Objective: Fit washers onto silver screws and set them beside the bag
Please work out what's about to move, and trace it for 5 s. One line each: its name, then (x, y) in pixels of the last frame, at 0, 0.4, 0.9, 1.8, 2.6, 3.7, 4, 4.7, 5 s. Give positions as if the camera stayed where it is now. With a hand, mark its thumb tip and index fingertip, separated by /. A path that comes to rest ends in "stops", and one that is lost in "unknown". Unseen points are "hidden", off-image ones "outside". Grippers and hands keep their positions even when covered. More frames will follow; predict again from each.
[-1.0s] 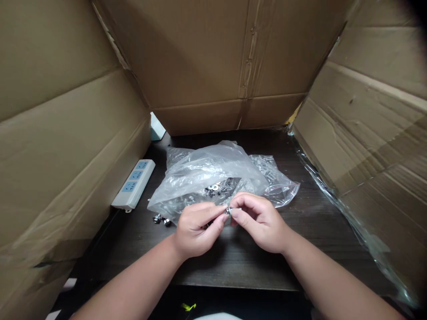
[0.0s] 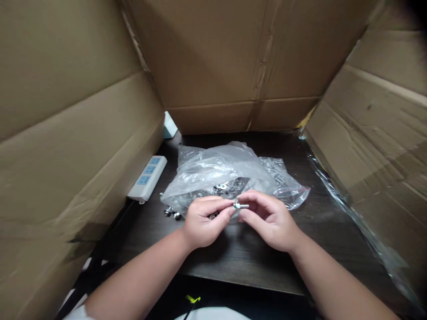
silver screw with washer: (240, 206) (168, 219) (160, 212) hidden hidden hidden hidden hidden hidden
handful of silver screws: (213, 215) hidden hidden hidden hidden (221, 222) (221, 221) (224, 226) (221, 234)
left hand: (234, 209)/(241, 207) (162, 227)/(165, 221) (159, 212)/(161, 210) (157, 199)/(155, 197) (167, 183)/(164, 189) (230, 205)/(232, 206) (227, 206)/(228, 205) (234, 205)/(238, 209) (237, 212)/(240, 215)
right hand: (243, 212)/(238, 202) (245, 208)/(241, 201) (243, 207)/(240, 199) (242, 211)/(239, 203) (241, 211)/(238, 203) (235, 232)/(225, 225) (238, 232)/(227, 234) (248, 214)/(243, 214) (247, 213)/(244, 214)

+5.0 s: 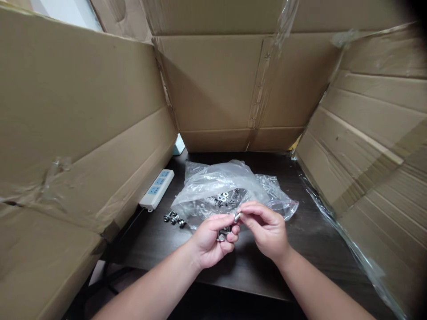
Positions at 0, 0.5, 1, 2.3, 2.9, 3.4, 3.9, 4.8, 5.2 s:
handful of silver screws: (223, 235) (202, 236) (198, 219) hidden hidden hidden hidden (214, 211) (214, 213)
silver screw: (237, 218) (216, 220) (213, 207) (209, 211) (210, 209) (210, 211) (210, 210) (234, 209) (233, 209)
left hand: (236, 216)/(238, 220) (215, 221)/(214, 218) (213, 212)/(210, 209) (209, 214)/(207, 212) (209, 214)/(207, 212) (209, 214)/(207, 213) (208, 215)/(207, 213) (233, 210)/(230, 210) (232, 212)/(232, 211)
right hand: (244, 216)/(241, 216) (224, 203)/(221, 205) (223, 200)/(218, 199) (225, 203)/(224, 205) (220, 180)/(222, 183) (226, 192)/(225, 191) (222, 193)/(223, 198) (239, 213)/(236, 208) (240, 212)/(235, 208)

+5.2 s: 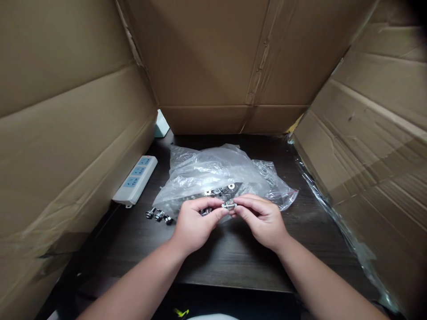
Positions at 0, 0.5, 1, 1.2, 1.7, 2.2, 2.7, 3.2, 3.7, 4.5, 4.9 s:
handful of silver screws: (206, 212) (208, 219) (207, 212) (209, 216) (210, 216) (210, 216) (209, 220) (208, 215) (210, 213) (208, 213) (210, 220)
left hand: (228, 209)/(227, 207) (227, 211)/(230, 209) (227, 211)/(227, 207) (229, 214)/(229, 211) (230, 214)/(231, 209) (229, 214)/(231, 211) (229, 214)/(234, 213) (228, 211)/(231, 212) (227, 212)/(229, 209) (226, 210)/(228, 207) (230, 215)/(234, 214)
right hand: (237, 209)/(232, 204) (238, 199)/(237, 218) (235, 212)/(231, 205) (236, 208)/(233, 217) (236, 213)/(230, 208) (248, 199)/(232, 205) (238, 205)/(235, 218) (237, 214)/(232, 202) (243, 199)/(232, 208) (239, 206)/(231, 202) (238, 206)/(236, 219)

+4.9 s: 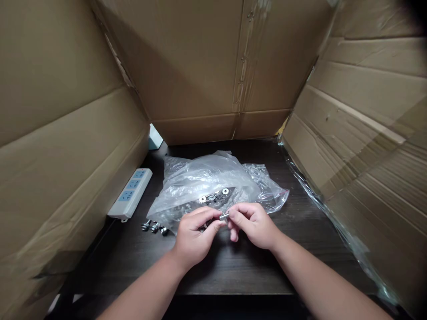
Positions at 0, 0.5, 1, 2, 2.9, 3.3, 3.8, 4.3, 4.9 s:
right hand: (229, 211)/(229, 224) (227, 220)/(222, 211) (231, 212)/(225, 207) (232, 206)/(232, 229) (229, 218)/(227, 215) (233, 213)/(228, 207) (231, 210)/(226, 215) stops

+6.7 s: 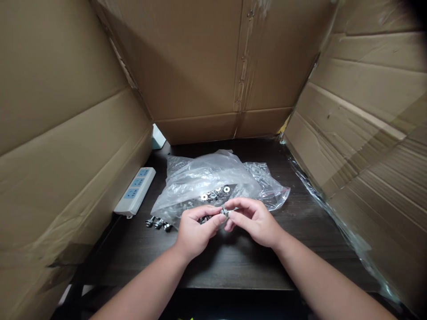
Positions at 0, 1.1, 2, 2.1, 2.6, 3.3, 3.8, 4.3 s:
handful of silver screws: (204, 219) (212, 230) (207, 222) (204, 223) (181, 235) (138, 258) (205, 235) (210, 243)
silver screw: (225, 212) (230, 218) (223, 212) (222, 211) (151, 207) (149, 215) (147, 220) (147, 220)
small metal washer: (224, 212) (230, 218) (223, 213) (222, 213) hidden hidden hidden hidden
left hand: (224, 217)/(224, 215) (227, 227)/(235, 224) (225, 218)/(227, 217) (221, 219)/(223, 219) (146, 211)/(143, 208) (153, 230)/(157, 226) (204, 215)/(212, 212) (208, 222)/(213, 222)
right hand: (229, 213)/(224, 211) (227, 208)/(231, 224) (226, 215)/(222, 214) (228, 214)/(224, 210) (229, 215)/(225, 212) (229, 220)/(225, 216) (224, 237)/(212, 234) (222, 230)/(212, 230)

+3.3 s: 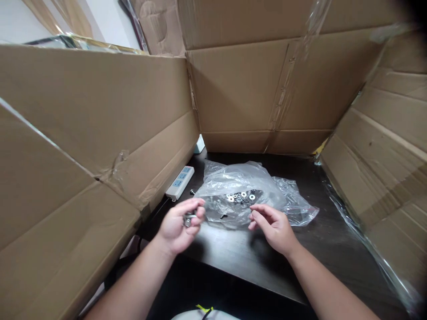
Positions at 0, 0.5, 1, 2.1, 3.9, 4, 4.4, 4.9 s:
handful of silver screws: (189, 219) (232, 222) (235, 228) (226, 227) hidden hidden (219, 209) (229, 209)
silver screw: hidden hidden hidden (237, 215) (228, 218) (229, 216) (241, 206) (246, 205)
small metal washer: hidden hidden hidden hidden hidden (237, 195) (249, 202) (251, 203)
left hand: (199, 204)/(202, 203) (233, 206)/(240, 205) (236, 213)/(240, 213) (236, 212)/(238, 215) (229, 219)/(228, 219) (229, 219)/(228, 219) (238, 209)/(237, 209) (243, 207)/(243, 207)
right hand: (254, 213)/(250, 211) (248, 226)/(239, 220) (246, 222)/(237, 220) (242, 215)/(239, 214) (243, 200)/(238, 202) (242, 199)/(235, 199) (254, 205)/(249, 202) (252, 207)/(250, 204)

